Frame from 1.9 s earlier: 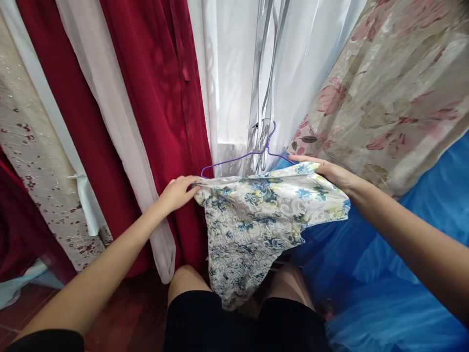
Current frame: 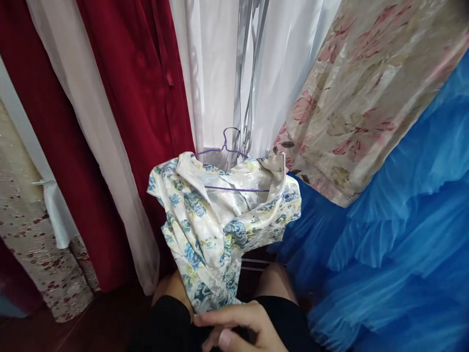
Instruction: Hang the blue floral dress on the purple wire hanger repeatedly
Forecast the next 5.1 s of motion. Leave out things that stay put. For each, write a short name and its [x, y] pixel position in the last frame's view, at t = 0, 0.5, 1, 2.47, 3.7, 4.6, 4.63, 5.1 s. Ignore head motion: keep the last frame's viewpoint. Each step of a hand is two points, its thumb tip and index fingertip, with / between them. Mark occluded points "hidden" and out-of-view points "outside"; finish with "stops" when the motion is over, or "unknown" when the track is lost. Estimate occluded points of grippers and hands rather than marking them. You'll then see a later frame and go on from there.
blue floral dress: hidden hidden [220, 228] [232, 218] [236, 220] [251, 287] [251, 287] [283, 280]
right hand: outside/[200, 320] [240, 294]/[221, 298] [255, 253]/[254, 263] [252, 198]/[253, 206] [242, 234]/[243, 241] [263, 301]/[244, 278] [261, 301]/[244, 279] [308, 243]/[302, 246]

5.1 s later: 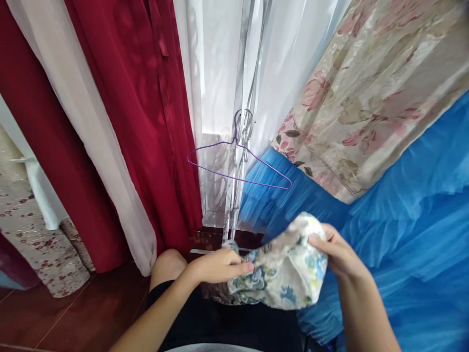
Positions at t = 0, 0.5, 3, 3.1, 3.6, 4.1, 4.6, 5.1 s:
blue floral dress: [275, 274] [239, 216] [227, 206] [227, 201] [242, 223] [230, 218] [250, 212] [234, 210]
purple wire hanger: [237, 160] [237, 160] [267, 135] [254, 132] [251, 148] stops
left hand: [253, 268]/[231, 275] [216, 188]/[202, 201] [178, 181]/[204, 179] [189, 191]/[205, 186] [230, 232]/[225, 219] [222, 244]/[217, 227] [251, 244]/[249, 238] [250, 260]/[255, 263]
right hand: [305, 238]/[298, 240] [272, 152]/[267, 156] [285, 183]/[297, 168] [282, 180]/[293, 161] [297, 215]/[297, 206] [241, 235]/[244, 250] [252, 242]/[251, 250] [264, 178]/[261, 184]

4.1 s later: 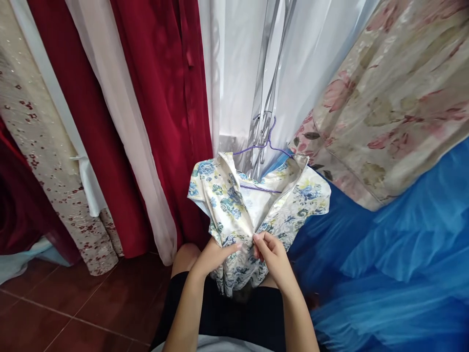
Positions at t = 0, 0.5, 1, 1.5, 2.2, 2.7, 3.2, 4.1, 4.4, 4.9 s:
blue floral dress: [245, 217] [265, 212] [251, 209] [265, 220] [250, 198] [250, 233] [237, 269] [252, 225] [258, 222] [254, 213]
left hand: [238, 241]/[232, 225] [266, 244]/[264, 238] [264, 259]/[269, 262] [256, 212]/[259, 192] [198, 144]/[202, 148] [196, 211]/[198, 213] [234, 222]/[235, 220] [243, 206]/[240, 209] [211, 200]/[207, 203] [230, 144]/[225, 134]
right hand: [257, 234]/[258, 248] [267, 241]/[266, 249] [281, 179]/[278, 185] [276, 182]/[274, 188] [256, 197]/[258, 204] [273, 225]/[268, 232] unknown

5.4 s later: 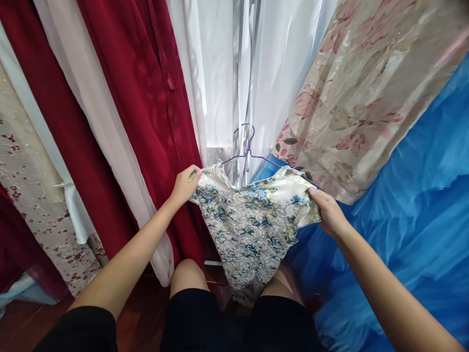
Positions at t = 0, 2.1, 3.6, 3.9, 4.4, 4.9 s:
blue floral dress: [248, 225] [219, 227] [231, 218] [231, 218] [235, 213] [239, 213]
left hand: [201, 171]/[202, 175] [213, 239]/[222, 231] [246, 248]/[247, 248] [249, 248]/[252, 250] [242, 227]/[244, 231] [241, 161]/[243, 163]
right hand: [311, 188]/[302, 191] [258, 242]/[254, 249] [249, 252]/[251, 255] [246, 252]/[251, 255] [240, 253]/[249, 262] [231, 269]/[240, 279]

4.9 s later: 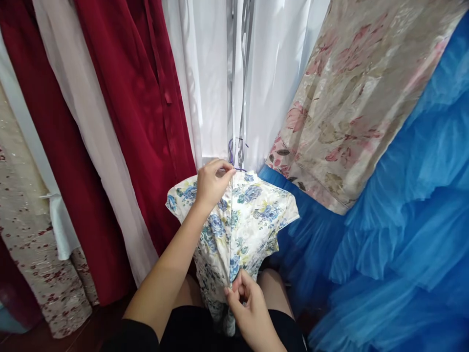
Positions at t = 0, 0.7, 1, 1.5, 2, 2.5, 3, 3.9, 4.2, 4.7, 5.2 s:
blue floral dress: [233, 225] [230, 235] [232, 232] [232, 232] [238, 234] [239, 264] [239, 308] [265, 267] [248, 240] [232, 229] [235, 233]
left hand: [235, 173]/[237, 175] [232, 191]/[243, 190] [229, 185]/[240, 186] [218, 174]/[221, 180] unknown
right hand: [224, 286]/[234, 297] [234, 190]/[236, 201] [229, 192]/[235, 203] [230, 198]/[233, 206] [223, 215]/[223, 224] [251, 258]/[252, 270] [242, 278]/[224, 273] [295, 208]/[296, 207] [258, 177]/[262, 180] [254, 183]/[256, 186] [256, 186]/[254, 190]

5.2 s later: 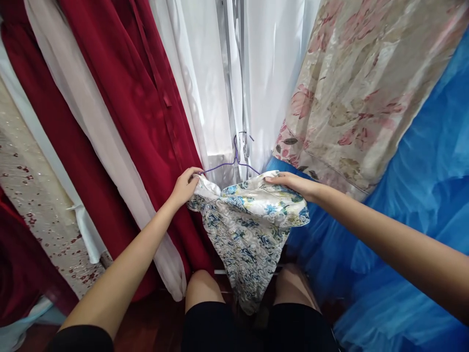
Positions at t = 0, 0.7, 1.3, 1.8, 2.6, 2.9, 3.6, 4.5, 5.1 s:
blue floral dress: [248, 230] [256, 225] [176, 292] [200, 294] [236, 228] [244, 238] [248, 232] [257, 230] [251, 232]
purple wire hanger: [236, 168] [232, 156] [163, 206] [224, 219] [239, 158] [245, 173] [249, 173] stops
left hand: [198, 178]/[202, 172] [216, 168]/[215, 168] [190, 156]/[208, 167] [265, 218]/[267, 193] [212, 228]/[220, 219] [237, 265]/[232, 243] [255, 279]/[248, 256] [255, 233]/[257, 239] [253, 178]/[255, 179]
right hand: [265, 181]/[263, 184] [293, 150]/[288, 160] [259, 244]/[242, 204] [271, 230]/[269, 194] [285, 191]/[288, 165] [291, 201]/[293, 170] [259, 258]/[268, 274] [259, 276]/[277, 290] [256, 293]/[266, 308]

